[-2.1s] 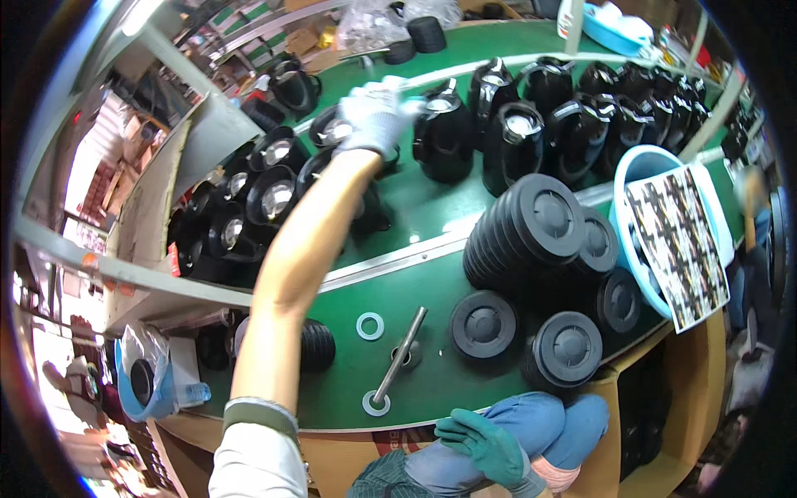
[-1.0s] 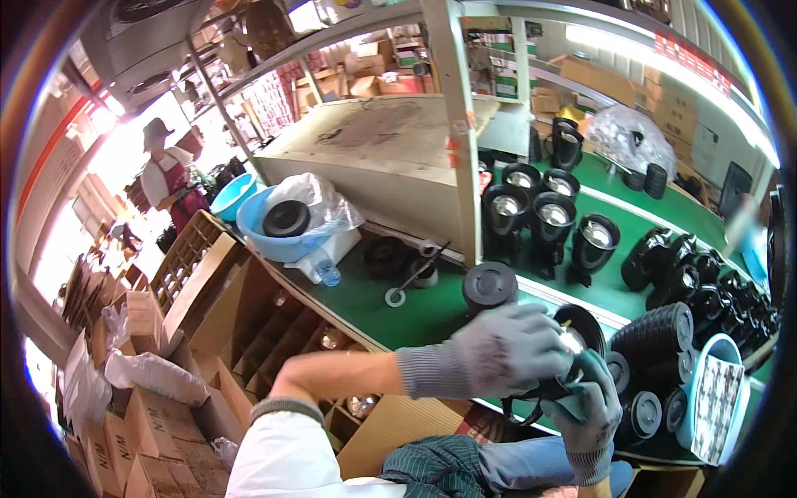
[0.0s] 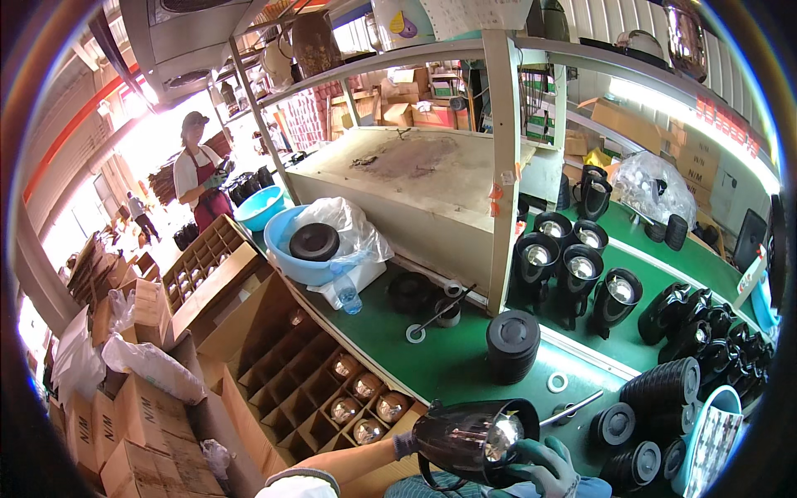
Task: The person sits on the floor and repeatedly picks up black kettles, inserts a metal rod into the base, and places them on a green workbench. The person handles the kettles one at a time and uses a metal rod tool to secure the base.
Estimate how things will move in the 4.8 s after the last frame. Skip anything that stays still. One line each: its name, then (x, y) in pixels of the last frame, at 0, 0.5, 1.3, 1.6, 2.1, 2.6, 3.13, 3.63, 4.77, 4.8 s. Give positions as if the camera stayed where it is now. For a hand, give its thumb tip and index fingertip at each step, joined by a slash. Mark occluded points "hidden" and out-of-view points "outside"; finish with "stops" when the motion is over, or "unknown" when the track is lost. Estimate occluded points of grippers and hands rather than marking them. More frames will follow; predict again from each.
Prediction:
black kettle: (476, 441) (436, 442) (510, 444) (532, 475) (557, 471) (547, 476) (556, 478) (570, 492) outside outside
round black kettle base: (513, 331) (513, 331) (567, 458) outside outside outside outside outside outside outside
metal T-handle socket wrench: (568, 412) (568, 412) (568, 412) (568, 412) (568, 412) (568, 412) (568, 412) (568, 412) (577, 399) (584, 403)
left hand: (463, 425)/(489, 425) (432, 423)/(458, 421) (501, 436)/(520, 428) (537, 465)/(558, 454) (574, 434)/(579, 431) (564, 442)/(575, 435) (564, 448)/(572, 444) (586, 477)/(623, 458) (571, 415)/(578, 398) (573, 423)/(584, 404)
right hand: (500, 491)/(518, 469) (513, 379)/(555, 333) outside/(577, 436) outside/(596, 492) outside outside outside outside outside outside

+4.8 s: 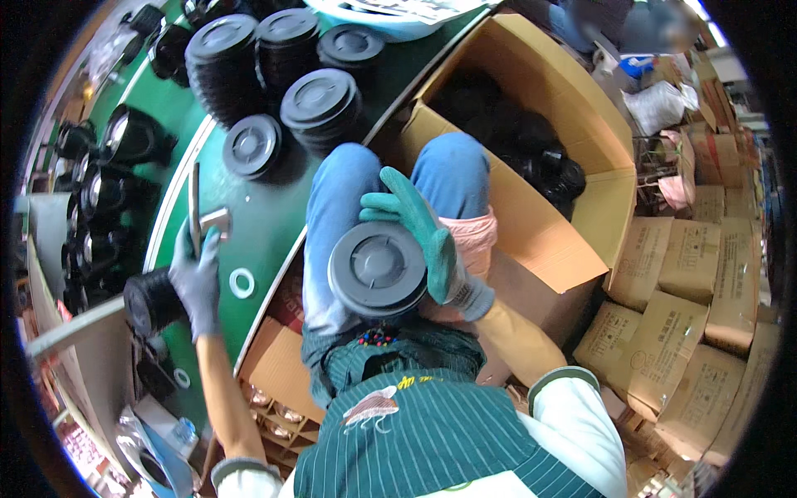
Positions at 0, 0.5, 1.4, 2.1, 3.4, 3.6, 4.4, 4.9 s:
black kettle: (379, 289) (382, 321) (382, 321) (382, 321) (382, 321) (386, 308) (100, 106) (152, 73)
round black kettle base: (377, 268) (392, 292) (392, 292) (392, 292) (392, 292) (396, 282) (144, 41) hidden
metal T-handle socket wrench: (199, 219) (394, 264) (391, 281) (384, 309) (380, 254) (234, 199) (218, 226) (218, 226)
left hand: (220, 234)/(204, 216) (381, 317)/(368, 243) (442, 218)/(438, 212) (403, 288)/(373, 269) (373, 300)/(362, 229) (264, 222)/(230, 208) (102, 159)/(69, 154) (134, 78)/(126, 69)
right hand: (435, 243)/(386, 180) (428, 174)/(388, 157) (404, 402)/(412, 387) (447, 322)/(389, 277) (430, 267)/(434, 236) (390, 343)/(386, 265) (226, 102)/(213, 113) (137, 142)/(120, 125)

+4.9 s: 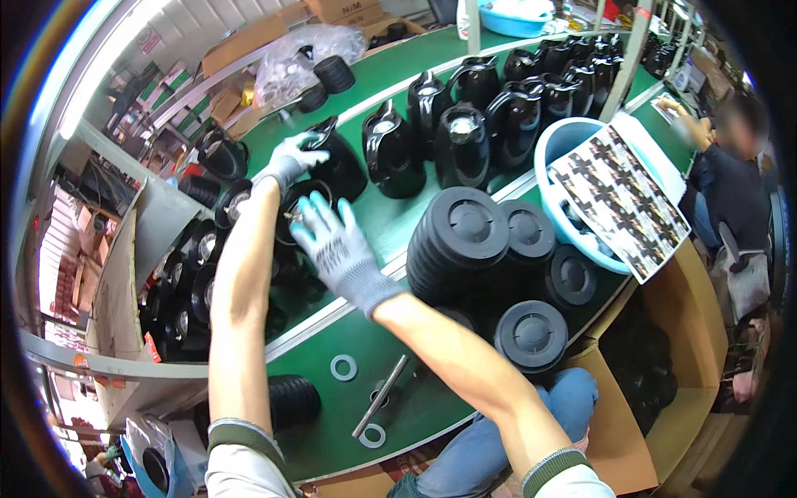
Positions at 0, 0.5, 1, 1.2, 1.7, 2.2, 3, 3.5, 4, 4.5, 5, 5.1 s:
black kettle: (306, 217) (277, 321) outside (298, 488) (334, 473) outside (460, 495) (461, 471) outside outside (466, 495) (444, 491)
round black kettle base: (252, 411) (252, 411) (252, 411) (247, 416) (294, 480) outside outside (542, 492) outside (542, 467) (549, 457) (528, 467)
left hand: (314, 157)/(306, 137) (248, 413)/(217, 390) outside/(263, 489) outside/(289, 484) (355, 487)/(351, 470) (394, 488)/(418, 459) outside/(457, 466) (414, 470)/(425, 437) outside/(479, 477) (412, 484)/(416, 473) (404, 495)/(412, 492) (397, 485)/(394, 468)
right hand: (309, 256)/(294, 223) (362, 326)/(362, 279) outside/(328, 484) (264, 451)/(264, 418) outside/(269, 455) outside outside outside/(547, 442) outside (550, 472)/(555, 430) (539, 468)/(541, 429) (531, 492)/(543, 446)

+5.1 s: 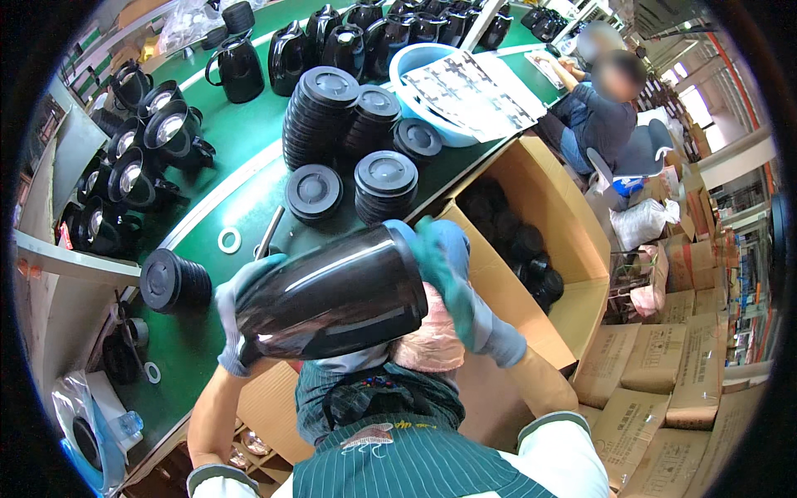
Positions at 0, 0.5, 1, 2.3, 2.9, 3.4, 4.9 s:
black kettle: (334, 296) (337, 285) (374, 313) (400, 363) stops
round black kettle base: (412, 274) (432, 265) (460, 299) (408, 342) stops
metal T-handle socket wrench: (268, 239) (268, 239) (268, 239) (421, 299) (417, 335) (423, 332) (413, 314)
left hand: (287, 296)/(281, 268) (284, 276)/(280, 250) (351, 315)/(357, 268) (395, 332)/(409, 273) (390, 312)/(408, 283) (494, 290)/(495, 296) (403, 357)/(412, 305)
right hand: (424, 298)/(418, 246) (438, 317)/(444, 214) (461, 283)/(433, 259) (511, 289)/(463, 265) (487, 353)/(455, 350) (377, 414)/(384, 407) (442, 300)/(453, 280)

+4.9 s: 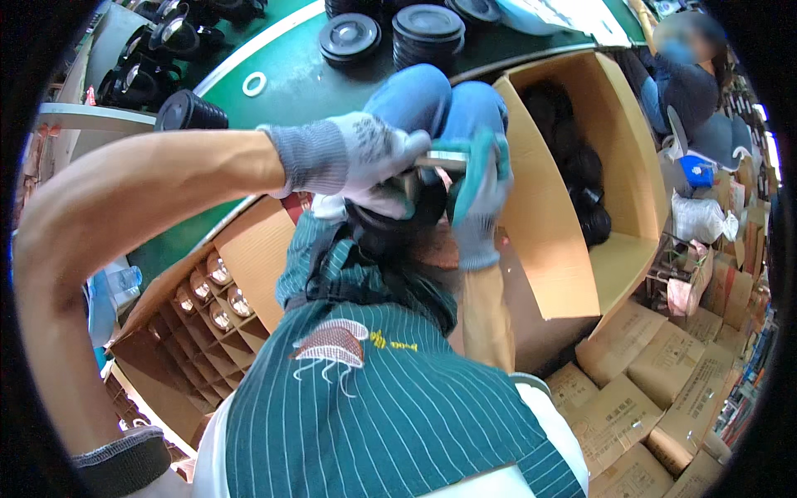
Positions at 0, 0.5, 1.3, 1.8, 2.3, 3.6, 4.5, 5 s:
black kettle: (392, 227) (392, 227) outside outside stops
black kettle: outside outside outside outside outside (250, 159) (263, 145) (303, 128)
round black kettle base: (398, 199) (398, 199) outside hidden hidden hidden hidden hidden
round black kettle base: (349, 35) (349, 35) (349, 35) (349, 35) (349, 35) (339, 34) (313, 112) (399, 118)
metal T-handle socket wrench: (421, 164) (414, 119) (314, 93) (275, 86) stops
left hand: (395, 212)/(421, 152) (385, 159)/(405, 99) (275, 44)/(227, 2) outside (231, 4)/outside (242, 182)/(255, 155) (257, 158)/(288, 147) (241, 120)/(245, 90)
right hand: (461, 159)/(479, 141) (450, 201)/(469, 160) outside (377, 45)/(350, 56) (323, 87)/(308, 88) (306, 64)/(327, 41) (292, 197)/(275, 68) (384, 123)/(391, 72)

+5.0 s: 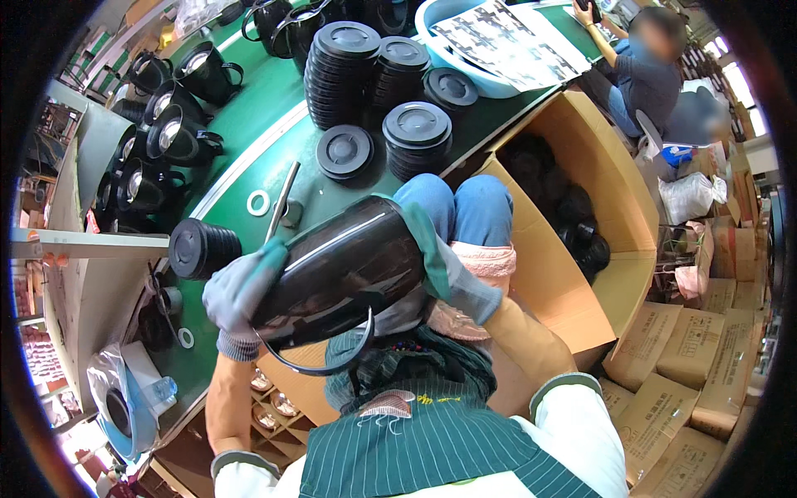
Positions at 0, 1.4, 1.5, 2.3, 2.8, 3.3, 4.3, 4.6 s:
black kettle: (339, 274) (337, 275) (338, 275) (463, 281) (443, 296) (429, 322) stops
round black kettle base: (415, 239) (422, 266) (431, 262) (494, 238) (452, 275) (437, 299) stops
metal T-handle socket wrench: (284, 208) (284, 208) (284, 208) (284, 208) (286, 202) (447, 258) (446, 282) (446, 278)
left hand: (276, 271)/(274, 244) (304, 282)/(303, 247) (302, 284)/(301, 247) (302, 239)/(297, 222) (299, 209)/(280, 196) (418, 293)/(435, 236) (433, 259)/(454, 217) (464, 248)/(480, 227)
right hand: (409, 258)/(401, 198) (442, 306)/(429, 190) (447, 289)/(430, 184) (499, 267)/(507, 229) (420, 315)/(497, 247) (527, 228)/(495, 202) (523, 269)/(504, 309) (470, 381)/(476, 358)

